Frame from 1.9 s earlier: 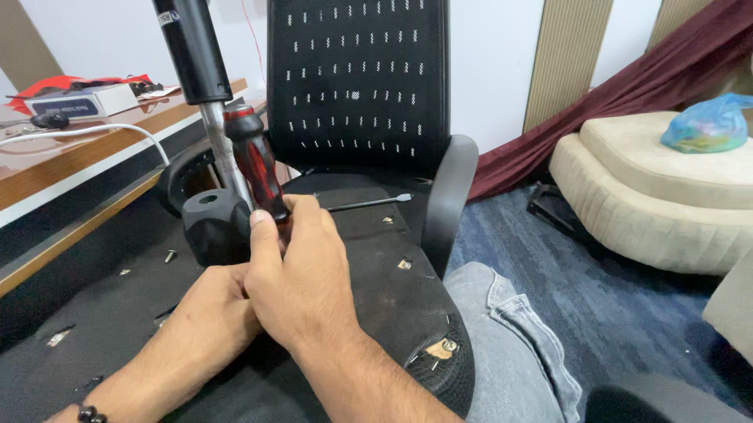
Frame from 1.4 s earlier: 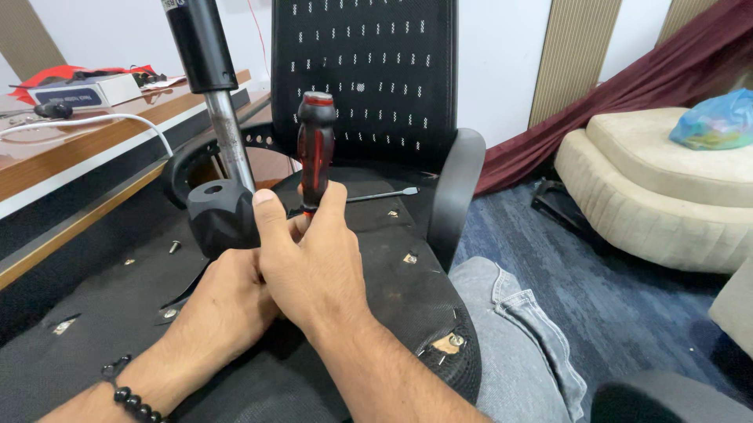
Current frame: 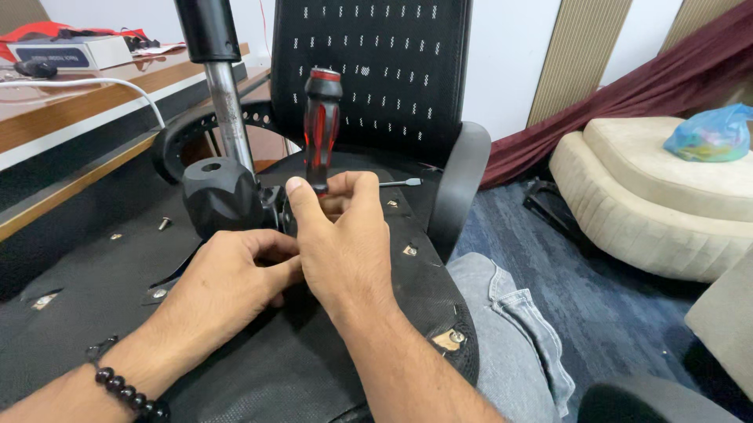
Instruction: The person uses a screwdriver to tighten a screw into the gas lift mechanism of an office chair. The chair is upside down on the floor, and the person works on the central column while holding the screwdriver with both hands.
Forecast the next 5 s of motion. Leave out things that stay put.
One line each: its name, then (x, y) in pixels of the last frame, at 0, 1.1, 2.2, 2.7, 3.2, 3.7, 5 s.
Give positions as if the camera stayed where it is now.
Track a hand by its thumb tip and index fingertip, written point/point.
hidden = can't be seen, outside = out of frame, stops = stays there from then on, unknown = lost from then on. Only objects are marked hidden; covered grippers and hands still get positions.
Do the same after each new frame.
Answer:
red and black screwdriver: (319, 150) (312, 146) (289, 157) (286, 163) (254, 161) (279, 146) (300, 189)
left hand: (313, 257)/(310, 263) (308, 277)/(296, 272) (298, 271)/(290, 298) (296, 266)/(306, 273) (296, 272)/(297, 290) (291, 270)/(295, 277) (262, 258)/(253, 287)
right hand: (296, 183)/(325, 189) (296, 183)/(309, 176) (270, 192)/(294, 175) (260, 199)/(309, 197) (257, 203)/(280, 193) (283, 185)/(296, 174) (274, 209)/(299, 199)

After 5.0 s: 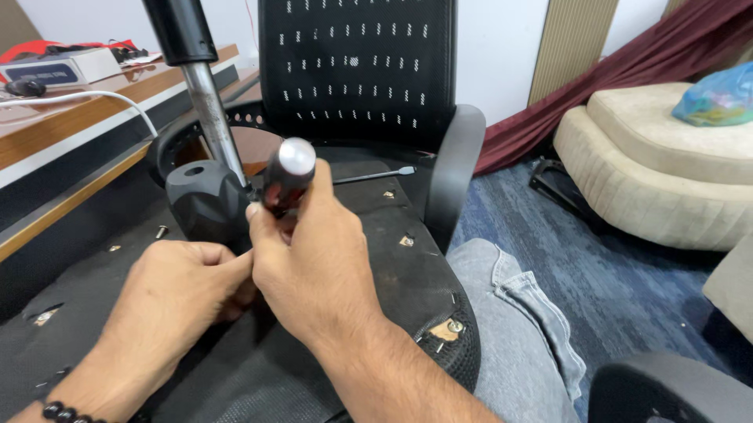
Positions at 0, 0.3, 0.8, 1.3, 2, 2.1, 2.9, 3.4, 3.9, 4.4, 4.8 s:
red and black screwdriver: (284, 188) (274, 198) (236, 200) (233, 257) (244, 255) (247, 252) (238, 315) (257, 305) (260, 285) (236, 290) (194, 264)
left hand: (256, 261)/(250, 290) (265, 267)/(257, 246) (259, 264)/(248, 271) (268, 278)/(250, 287) (277, 284)/(262, 287) (277, 282)/(264, 284) (283, 299)/(280, 287) (277, 298)/(291, 247) (275, 291)/(297, 260) (277, 302)/(282, 281) (258, 301)/(258, 276)
right hand: (258, 210)/(285, 197) (255, 221)/(282, 216) (232, 237)/(248, 178) (228, 291)/(222, 236) (234, 276)/(242, 228) (228, 266)/(242, 220) (200, 322)/(205, 283) (232, 320)/(260, 271) (242, 336)/(271, 298) (210, 273)/(266, 267) (164, 297)/(195, 236)

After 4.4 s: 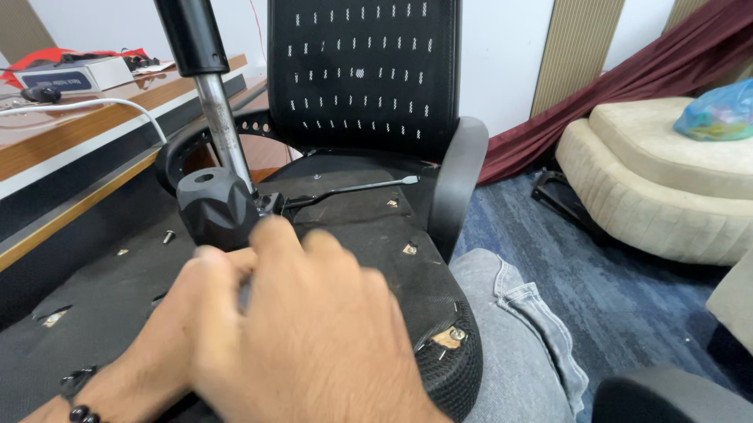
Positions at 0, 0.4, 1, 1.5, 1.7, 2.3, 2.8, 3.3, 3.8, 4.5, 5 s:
red and black screwdriver: (246, 294) (208, 268) (183, 34) (119, 1) (78, 24) outside (160, 8) (141, 7) (140, 30) (64, 75) (169, 49)
left hand: (282, 307)/(288, 287) (264, 306)/(264, 281) (221, 176)/(214, 174) (215, 175)/(214, 224) (212, 182)/(209, 213) (222, 179)/(191, 172) (220, 181)/(204, 181) (213, 182)/(205, 187) (199, 155)/(186, 137) (216, 214)/(197, 197) (195, 178)/(206, 181)
right hand: (223, 276)/(275, 271) (180, 298)/(209, 240) (144, 38)/(202, 56) (119, 36)/outside (94, 69)/(118, 48) (176, 36)/(183, 59) (154, 38)/(175, 47) (137, 38)/(159, 48) (102, 43)/(157, 52) (111, 127)/(125, 137) (176, 112)/(178, 125)

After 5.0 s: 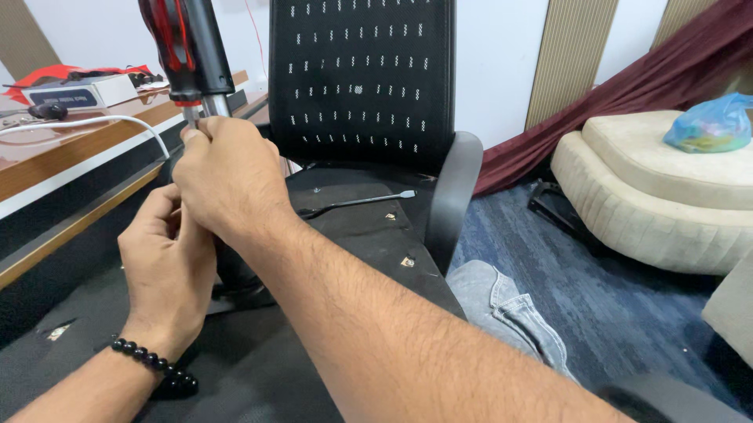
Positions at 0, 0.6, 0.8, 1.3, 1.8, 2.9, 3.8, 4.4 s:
red and black screwdriver: (182, 76) (169, 86) (145, 82) (166, 78) (193, 105) (129, 118) (109, 136) (133, 139)
left hand: (204, 195)/(213, 197) (203, 188)/(215, 190) (209, 191)/(220, 209) (203, 191)/(209, 189) (213, 179)/(204, 174) (212, 203)/(207, 194) (222, 216)/(202, 208) (230, 221)/(218, 199)
right hand: (188, 134)/(188, 145) (168, 145)/(194, 143) (164, 141)/(170, 129) (177, 132)/(192, 137) (183, 150)/(208, 140) (145, 164)/(189, 183) (128, 170)/(137, 156) (118, 168)/(143, 144)

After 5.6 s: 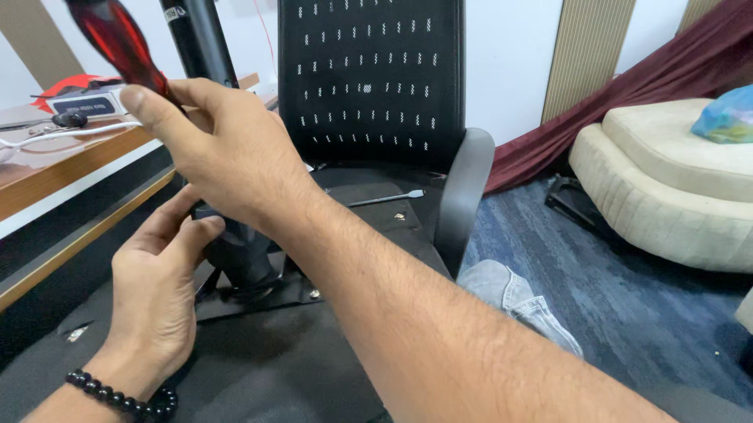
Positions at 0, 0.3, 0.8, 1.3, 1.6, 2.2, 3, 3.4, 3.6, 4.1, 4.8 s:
red and black screwdriver: (139, 68) (157, 59) (133, 89) (155, 88) (171, 72) (90, 94) (82, 124) (93, 102) (98, 102) (108, 83) (172, 81)
left hand: (211, 219)/(206, 192) (225, 221)/(209, 191) (217, 208)/(219, 209) (216, 197)/(215, 200) (218, 184)/(222, 176) (227, 207)/(226, 219) (222, 210)/(209, 209) (209, 202)/(197, 196) (224, 205)/(200, 191) (203, 198)/(191, 183) (188, 178)/(202, 184)
right hand: (138, 107)/(163, 95) (151, 88)/(168, 90) (139, 125)/(158, 108) (110, 100)/(148, 82) (119, 99)/(186, 107) (98, 131)/(140, 113) (81, 154)/(131, 130) (125, 133)/(143, 103) (133, 135)/(144, 120) (120, 113)/(119, 83) (136, 103)/(159, 124)

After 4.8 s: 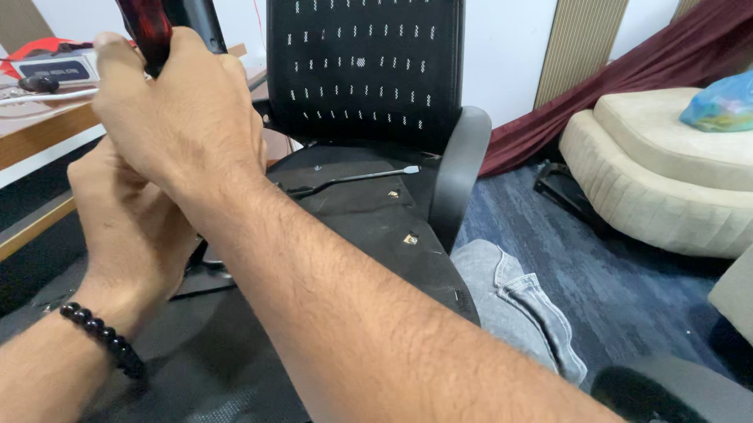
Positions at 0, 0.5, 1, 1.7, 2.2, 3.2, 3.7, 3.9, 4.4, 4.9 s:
red and black screwdriver: (153, 35) (116, 19) (110, 47) (107, 46) (108, 49) (104, 38) (129, 31) (102, 42) (138, 47) (157, 23)
left hand: (174, 143)/(188, 151) (185, 131)/(194, 121) (197, 154)/(200, 155) (204, 150)/(209, 139) (214, 161)/(207, 136) (196, 145)/(175, 136) (215, 133)/(187, 110) (215, 146)/(178, 115) (229, 160)/(211, 169) (228, 163)/(214, 150)
right hand: (113, 57)/(139, 84) (84, 56)/(136, 49) (73, 74)/(133, 52) (121, 88)/(138, 58) (120, 97)/(140, 61) (89, 64)/(139, 46) (126, 71)/(151, 43) (89, 77)/(148, 54) (88, 73)/(137, 61) (115, 53)/(163, 75)

